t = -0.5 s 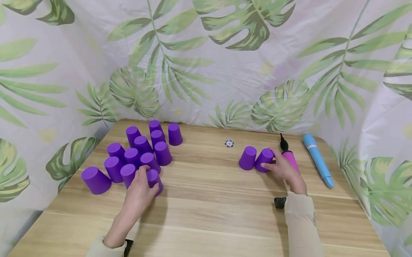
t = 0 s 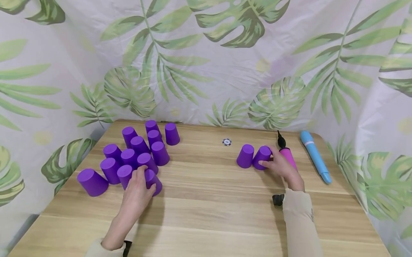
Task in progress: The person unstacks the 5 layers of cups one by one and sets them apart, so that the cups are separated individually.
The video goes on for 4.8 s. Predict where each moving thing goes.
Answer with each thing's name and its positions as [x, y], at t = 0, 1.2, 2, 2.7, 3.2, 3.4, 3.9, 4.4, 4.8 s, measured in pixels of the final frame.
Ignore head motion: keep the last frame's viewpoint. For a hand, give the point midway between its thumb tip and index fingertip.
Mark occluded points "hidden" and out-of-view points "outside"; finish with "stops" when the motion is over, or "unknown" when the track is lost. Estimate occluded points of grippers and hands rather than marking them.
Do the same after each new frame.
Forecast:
purple plastic cup: [245, 156] [245, 156] [247, 157] [236, 154] [187, 145] [182, 147] [179, 147] stops
purple plastic cup: [261, 158] [261, 158] [261, 158] [261, 158] [261, 158] [261, 158] [261, 158] [261, 158] [226, 161]
left hand: [144, 175] [176, 164] [240, 151] [228, 146] [180, 138] [174, 140] [171, 140] stops
right hand: [254, 155] [254, 154] [254, 154] [255, 155] [254, 155] [253, 155] [254, 155] [253, 153] [218, 158]

